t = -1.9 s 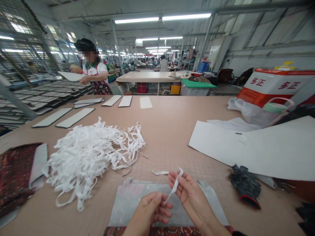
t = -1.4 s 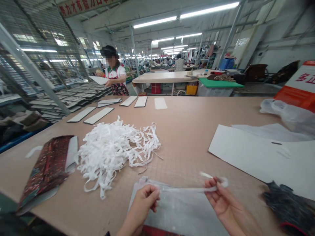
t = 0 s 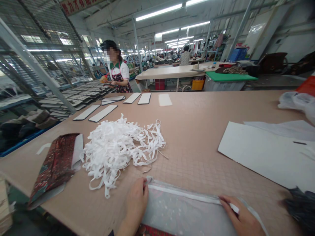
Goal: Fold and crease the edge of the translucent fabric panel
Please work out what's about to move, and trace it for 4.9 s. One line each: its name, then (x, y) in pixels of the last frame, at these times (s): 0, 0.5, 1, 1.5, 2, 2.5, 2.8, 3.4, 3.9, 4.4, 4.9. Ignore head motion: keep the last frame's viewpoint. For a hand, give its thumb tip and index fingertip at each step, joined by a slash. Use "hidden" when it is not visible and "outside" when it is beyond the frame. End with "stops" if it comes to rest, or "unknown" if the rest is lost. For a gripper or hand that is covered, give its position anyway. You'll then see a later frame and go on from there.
white tape strip: (185, 194) (185, 195) (188, 196) (187, 193) (185, 191) (184, 190) (186, 190) (182, 190) (194, 197) (186, 194) (185, 191)
translucent-backed patterned fabric panel: (185, 215) (185, 215) (185, 215) (185, 215) (185, 215) (185, 215) (185, 215) (185, 215) (185, 215) (184, 212) (180, 198)
left hand: (144, 187)/(146, 183) (144, 187)/(146, 183) (143, 196)/(153, 186) (152, 199)/(164, 190) (170, 200)/(180, 192) (189, 206)/(197, 198) (198, 206)/(210, 197) (204, 210)/(210, 199) (148, 202)/(160, 192) (148, 193)/(158, 189) (229, 203)/(233, 201)
right hand: (223, 205)/(221, 201) (223, 205)/(221, 200) (223, 205)/(221, 200) (224, 201)/(220, 199) (225, 201)/(220, 200) (243, 205)/(237, 202) (252, 208)/(246, 204) (233, 208)/(222, 201) outside/(242, 216) (255, 216)/(243, 212) (256, 214)/(253, 213)

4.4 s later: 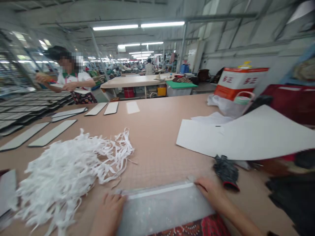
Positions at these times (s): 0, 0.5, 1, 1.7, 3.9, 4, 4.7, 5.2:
white tape strip: (158, 191) (157, 189) (165, 187) (166, 187) hidden hidden hidden (147, 191)
translucent-backed patterned fabric panel: (162, 211) (157, 199) (164, 195) (163, 197) hidden hidden hidden (164, 210)
left hand: (123, 206)/(133, 198) (188, 186)/(191, 183) (194, 182)/(197, 183) (192, 185)/(199, 181) unknown
right hand: (206, 189)/(200, 190) (207, 187)/(205, 187) (205, 183)/(200, 174) (203, 178)/(201, 178) unknown

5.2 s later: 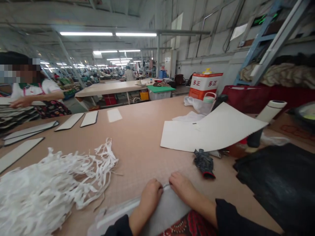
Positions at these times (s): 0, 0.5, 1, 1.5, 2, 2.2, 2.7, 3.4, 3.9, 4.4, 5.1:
white tape strip: (129, 208) (130, 207) (147, 194) (146, 196) (138, 202) (140, 201) hidden hidden hidden hidden hidden
translucent-backed patterned fabric panel: (153, 221) (156, 217) (151, 213) (150, 217) (140, 224) (144, 223) (144, 225) (145, 217) (146, 217) (146, 222) outside
left hand: (159, 190)/(162, 191) (160, 192)/(161, 194) (142, 200)/(146, 202) (139, 207)/(142, 208) (126, 218)/(131, 214) (116, 222)/(121, 221) (112, 232)/(115, 226) outside outside/(102, 234) outside/(103, 235) outside/(89, 229)
right hand: (173, 182)/(171, 184) (170, 186)/(170, 188) (177, 186)/(174, 188) (166, 196)/(162, 197) (150, 207)/(145, 205) (161, 199)/(157, 201) (150, 211)/(142, 213) (108, 228)/(104, 234) (105, 233)/(101, 235) (154, 210)/(151, 208) (120, 219)/(116, 223)

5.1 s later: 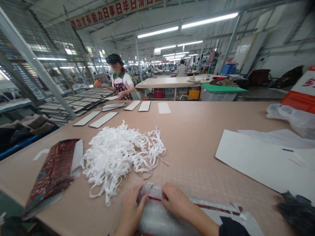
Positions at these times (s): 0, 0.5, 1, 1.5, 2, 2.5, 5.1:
translucent-backed patterned fabric panel: (180, 223) (177, 216) (175, 217) (176, 218) (176, 218) (177, 218) hidden
left hand: (146, 195)/(143, 186) (143, 193)/(142, 182) (143, 200)/(149, 197) (143, 200)/(150, 192) stops
right hand: (167, 197)/(163, 198) (154, 189)/(148, 189) (152, 187)/(147, 191) (149, 188)/(146, 190) (150, 186)/(148, 188) (150, 185)/(147, 185) unknown

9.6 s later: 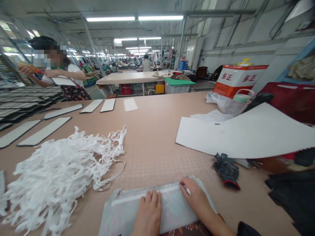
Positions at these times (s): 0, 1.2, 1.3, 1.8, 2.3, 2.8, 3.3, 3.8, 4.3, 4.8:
white tape strip: (147, 193) (153, 191) (152, 191) (151, 191) (148, 194) (158, 193) (145, 194) (157, 192) stops
translucent-backed patterned fabric panel: (165, 210) (165, 210) (165, 210) (165, 210) (165, 210) (165, 210) (168, 205) (175, 208) (160, 199) (158, 198)
left hand: (155, 207)/(161, 193) (157, 204)/(166, 190) (157, 203)/(166, 190) (157, 203)/(166, 190) (160, 204)/(167, 191) (110, 223)/(122, 207) (171, 188)/(174, 186) (191, 180)/(190, 181) (189, 185)/(194, 180) (189, 185)/(194, 179)
right hand: (183, 186)/(181, 189) (198, 182)/(196, 183) (198, 182)/(196, 183) (199, 181)/(193, 177) (182, 188)/(176, 189) (205, 193)/(194, 189) (201, 184)/(201, 186) (199, 180)/(195, 172) (197, 178)/(197, 180) (196, 176)/(195, 177)

